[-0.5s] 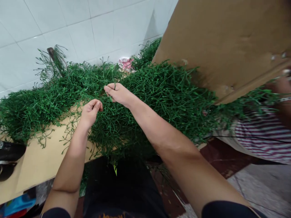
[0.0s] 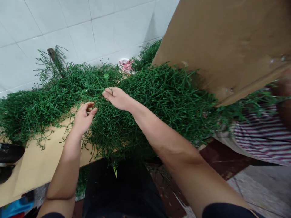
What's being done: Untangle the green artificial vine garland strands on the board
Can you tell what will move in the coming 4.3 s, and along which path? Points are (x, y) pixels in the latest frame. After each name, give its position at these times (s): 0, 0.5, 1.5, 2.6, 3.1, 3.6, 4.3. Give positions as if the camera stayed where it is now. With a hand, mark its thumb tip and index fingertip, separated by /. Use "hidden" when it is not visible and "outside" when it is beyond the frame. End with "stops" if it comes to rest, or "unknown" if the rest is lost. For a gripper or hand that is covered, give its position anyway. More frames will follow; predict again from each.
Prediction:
large heap of green artificial vines: (156, 106) (156, 106) (156, 106) (156, 106) (154, 104) (159, 105) (166, 102)
green artificial vine sprig: (107, 82) (102, 89) (47, 139) hidden hidden hidden hidden
left hand: (96, 108)/(94, 105) (98, 105)/(97, 114) (111, 129)/(113, 126) (85, 145)/(82, 136) (117, 133)/(107, 117) (151, 116)/(140, 96) (142, 105)/(135, 87)
right hand: (102, 92)/(111, 97) (101, 90)/(110, 98) (55, 141)/(66, 137) (90, 151)/(82, 134) (107, 112)/(106, 113) (140, 88)/(140, 74) (127, 125)/(123, 117)

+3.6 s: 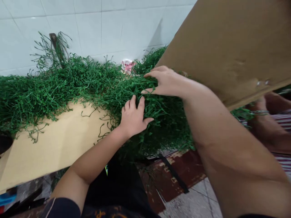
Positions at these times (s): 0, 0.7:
large heap of green artificial vines: (157, 109) (164, 107)
left hand: (151, 119)/(142, 98) (144, 107)/(138, 89)
right hand: (144, 90)/(145, 76) (126, 125)/(122, 117)

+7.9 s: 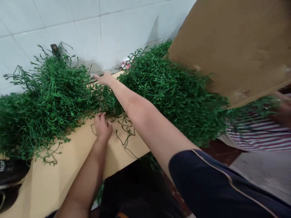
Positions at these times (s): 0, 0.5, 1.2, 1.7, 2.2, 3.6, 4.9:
small tangle of green vine strands: (104, 100) (108, 95) (130, 114) (139, 121) hidden (119, 137) (130, 130)
left hand: (108, 122)/(105, 113) (104, 120)/(98, 113) (117, 109)/(114, 107) (121, 107)/(121, 110) unknown
right hand: (93, 76)/(101, 75) (99, 80)/(97, 69) (128, 102)/(128, 107) (139, 106)/(134, 111) (166, 103)/(157, 103) (122, 137)/(126, 139) (133, 120)/(129, 116)

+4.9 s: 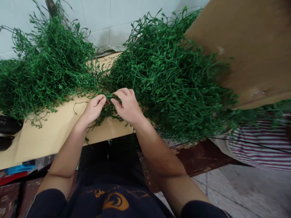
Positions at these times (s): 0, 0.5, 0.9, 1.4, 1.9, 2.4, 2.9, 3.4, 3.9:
small tangle of green vine strands: (105, 108) (103, 108) (106, 105) (103, 107) (102, 102) (103, 105) (109, 105) (109, 102) (105, 94)
green artificial vine sprig: (110, 96) (106, 102) (175, 59) hidden hidden hidden hidden hidden hidden
left hand: (106, 99)/(108, 103) (99, 98)/(99, 103) (99, 94)/(99, 101) (103, 94)/(101, 103) (90, 87)/(94, 94) (106, 87)/(102, 96) (110, 80)/(109, 91) (109, 75)/(111, 87) (77, 61)/(85, 78)
right hand: (113, 99)/(112, 95) (109, 106)/(113, 114) (167, 71)/(164, 67) (105, 98)/(109, 107) (147, 70)/(154, 65) (104, 96)/(105, 103) (118, 96)/(118, 106) (119, 93)/(119, 102) (128, 103)/(118, 106)

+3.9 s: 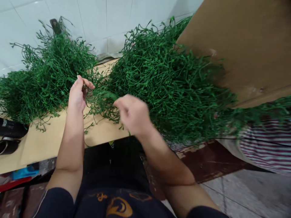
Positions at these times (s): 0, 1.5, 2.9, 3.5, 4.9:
small tangle of green vine strands: (100, 100) hidden (114, 113) stops
green artificial vine sprig: hidden hidden (125, 94) (128, 93) (115, 93)
right hand: (122, 107)/(114, 110) (115, 119)/(119, 129) (138, 98)/(129, 107) (130, 83)/(129, 93) (120, 83)/(125, 93)

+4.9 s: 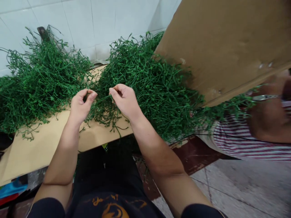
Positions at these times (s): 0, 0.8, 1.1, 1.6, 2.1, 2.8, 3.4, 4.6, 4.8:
small tangle of green vine strands: (104, 112) (104, 112) (104, 112) (104, 112) (104, 112) (103, 114) (93, 109) (90, 108) (88, 109)
green artificial vine sprig: (104, 97) (105, 102) (106, 105) (103, 106) (120, 80) hidden hidden hidden hidden
left hand: (97, 93)/(96, 97) (105, 102)/(102, 103) (106, 106)/(105, 105) (101, 107)/(100, 108) (101, 111)/(98, 110) (105, 102)/(106, 99) (84, 86)/(90, 86) (66, 80)/(82, 86) (75, 78)/(90, 83)
right hand: (107, 88)/(112, 96) (105, 103)/(108, 110) (106, 104)/(108, 109) (105, 107)/(108, 111) (123, 83)/(123, 89) (109, 106)/(112, 110) (98, 101)/(100, 98) (131, 83)/(141, 69) (94, 103)/(92, 94)

